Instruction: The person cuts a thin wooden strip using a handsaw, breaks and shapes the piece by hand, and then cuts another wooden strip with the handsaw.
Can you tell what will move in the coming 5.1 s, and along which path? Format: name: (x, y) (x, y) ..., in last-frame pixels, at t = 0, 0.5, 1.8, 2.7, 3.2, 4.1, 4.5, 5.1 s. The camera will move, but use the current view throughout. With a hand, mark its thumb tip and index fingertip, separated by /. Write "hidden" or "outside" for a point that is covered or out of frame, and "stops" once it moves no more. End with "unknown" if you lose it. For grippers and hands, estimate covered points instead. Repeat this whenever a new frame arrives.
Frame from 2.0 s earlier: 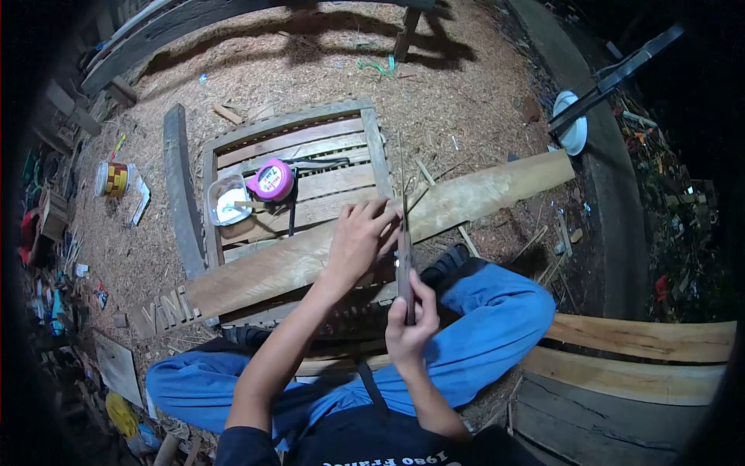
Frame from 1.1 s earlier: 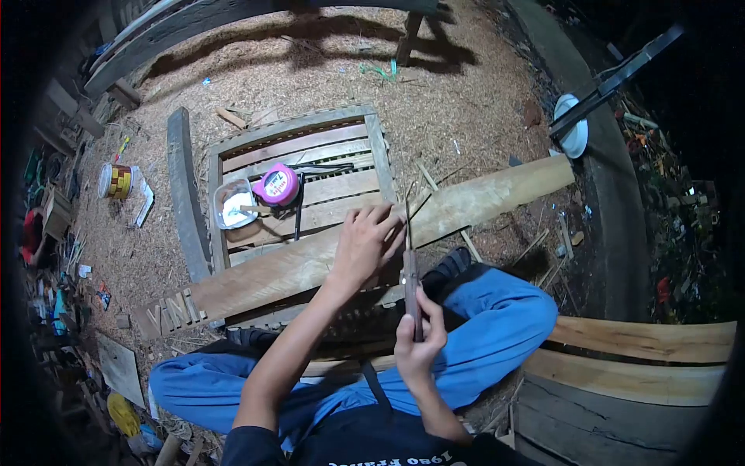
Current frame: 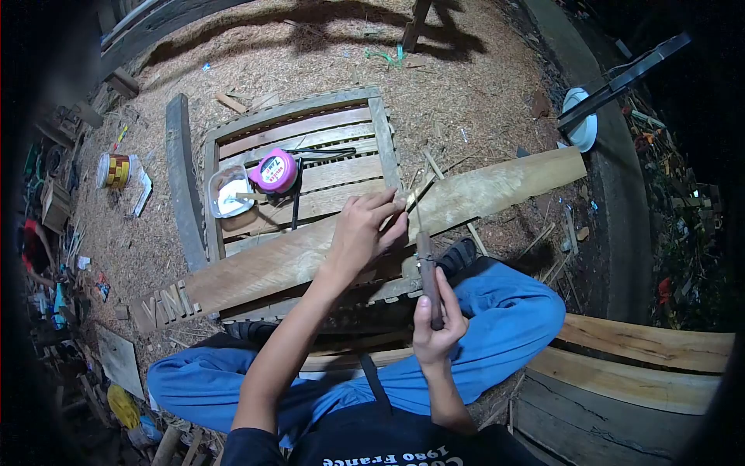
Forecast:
handsaw with brown handle: (421, 231) (408, 219) (415, 227) (411, 218) (411, 217) (412, 231) (410, 217) (408, 227)
long thin wooden strip: (409, 203) (415, 194) (418, 192) (418, 192) (418, 190) (417, 195) stops
right hand: (422, 298)/(438, 271) (406, 301)/(423, 270) (413, 298)/(428, 270) (405, 292)/(419, 266) (402, 291)/(419, 265) (403, 299)/(421, 272) (401, 285)/(417, 261) (398, 300)/(416, 275)

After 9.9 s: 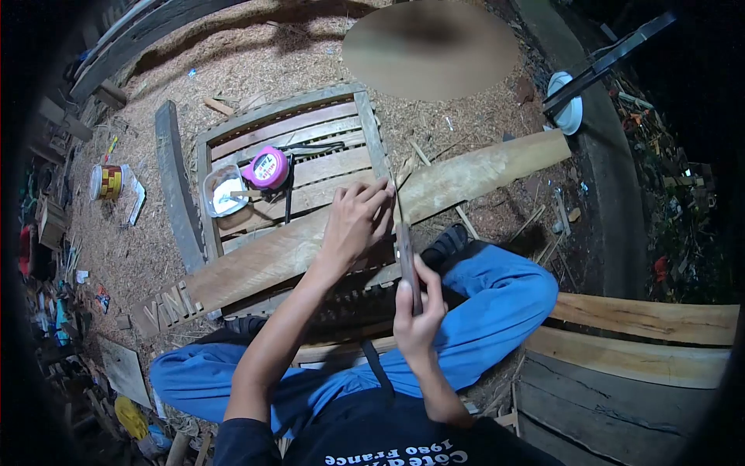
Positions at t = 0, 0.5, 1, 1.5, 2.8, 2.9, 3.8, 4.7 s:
handsaw with brown handle: (400, 217) (398, 200) (399, 203) (403, 224) (393, 201) (396, 214) (405, 200) (337, 176)
long thin wooden strip: (402, 177) (402, 177) (402, 177) (402, 177) (401, 179) (401, 178) (391, 182) (293, 223)
left hand: (385, 212)/(386, 196) (386, 210)/(386, 194) (385, 213)/(387, 195) (385, 212)/(384, 196) (385, 216)/(385, 196) (386, 212)/(385, 195) (388, 209)/(386, 188) (298, 232)/(298, 212)
right hand: (402, 278)/(415, 254) (402, 263)/(413, 241) (403, 270)/(412, 249) (405, 290)/(416, 268) (387, 267)/(401, 243) (391, 283)/(405, 258) (412, 269)/(423, 247) (357, 225)/(358, 199)

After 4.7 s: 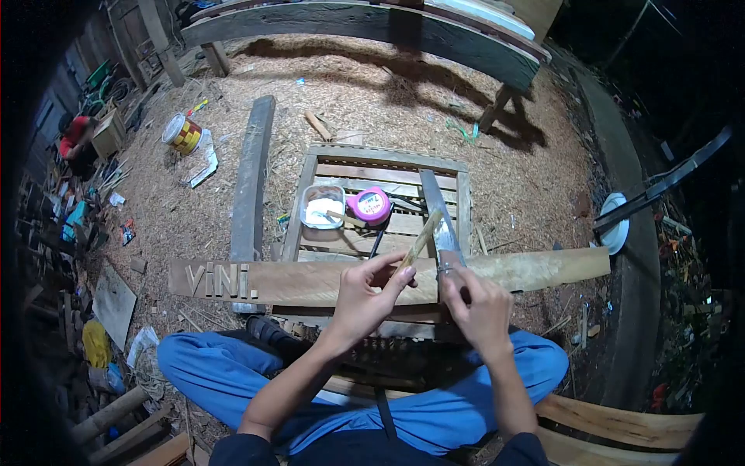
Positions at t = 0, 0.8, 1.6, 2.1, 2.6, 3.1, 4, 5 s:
handsaw with brown handle: (443, 239) (463, 231) stops
long thin wooden strip: (405, 262) (461, 273) (408, 250) (361, 227) (375, 234) (361, 209) (333, 236) (359, 241)
left hand: (410, 271)/(410, 255) (481, 277)/(494, 253) (455, 282)/(477, 257) (452, 281)/(458, 258) (441, 290)/(443, 274) (443, 277)/(452, 262) (443, 244)/(432, 242) (438, 271)/(459, 252)
right hand: (449, 283)/(456, 263) (520, 255)/(530, 238) (497, 278)/(516, 272) (479, 283)/(476, 280) (470, 289)/(457, 305) (471, 278)/(467, 277) (457, 255)/(459, 246) (465, 281)/(477, 260)

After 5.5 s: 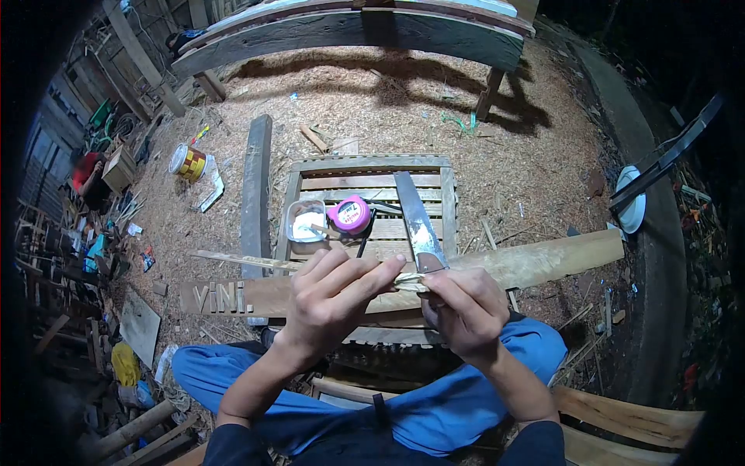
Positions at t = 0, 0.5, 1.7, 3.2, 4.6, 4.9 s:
long thin wooden strip: (297, 267) (295, 257) (262, 297) (304, 258) (322, 222) (359, 196)
short wooden strip piece: hidden hidden hidden (437, 282) (461, 269) (460, 262)
left hand: (379, 283)/(398, 262) (382, 296)/(403, 266) (358, 273)/(351, 270) (398, 289)/(404, 277) (399, 261)/(416, 246) (413, 263)/(432, 250)
right hand: (429, 290)/(429, 277) (426, 298)/(421, 288) (429, 266)/(435, 264) (414, 292)/(417, 284) (457, 269)/(454, 247) (459, 268)/(459, 240)

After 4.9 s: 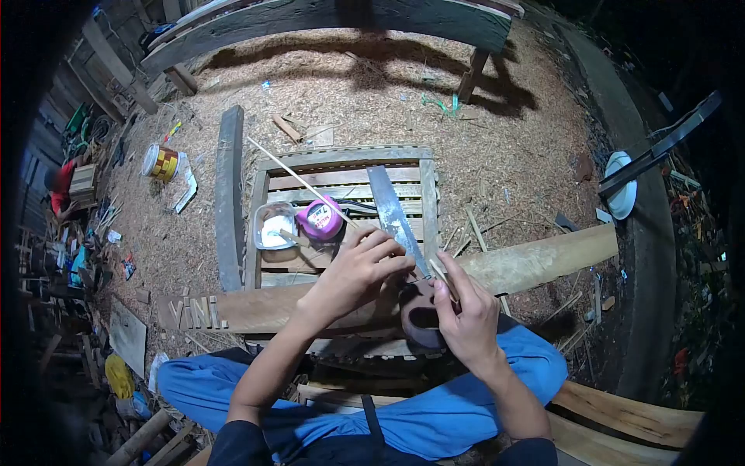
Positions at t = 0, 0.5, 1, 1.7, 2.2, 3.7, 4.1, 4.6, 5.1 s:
long thin wooden strip: (326, 202) (367, 201) (351, 209) stops
short wooden strip piece: (442, 277) (435, 270) (411, 262) (363, 300) (354, 303) (357, 314) (368, 302) (356, 313) (359, 309)
left hand: (389, 276)/(411, 261) (369, 277)/(382, 266) (377, 292)/(381, 270) (351, 294)/(350, 270) (355, 312)/(352, 266) (359, 324)/(360, 279) (360, 313)/(353, 287) (348, 332)/(346, 334) (349, 309)/(343, 281)
right hand: (441, 283)/(440, 252) (434, 275)/(433, 260) (409, 277)/(409, 273) (376, 308)/(380, 305) (366, 318)/(369, 311) (370, 323)/(367, 320) (379, 311)/(380, 301) (376, 319)/(374, 315) (372, 320)/(373, 311)

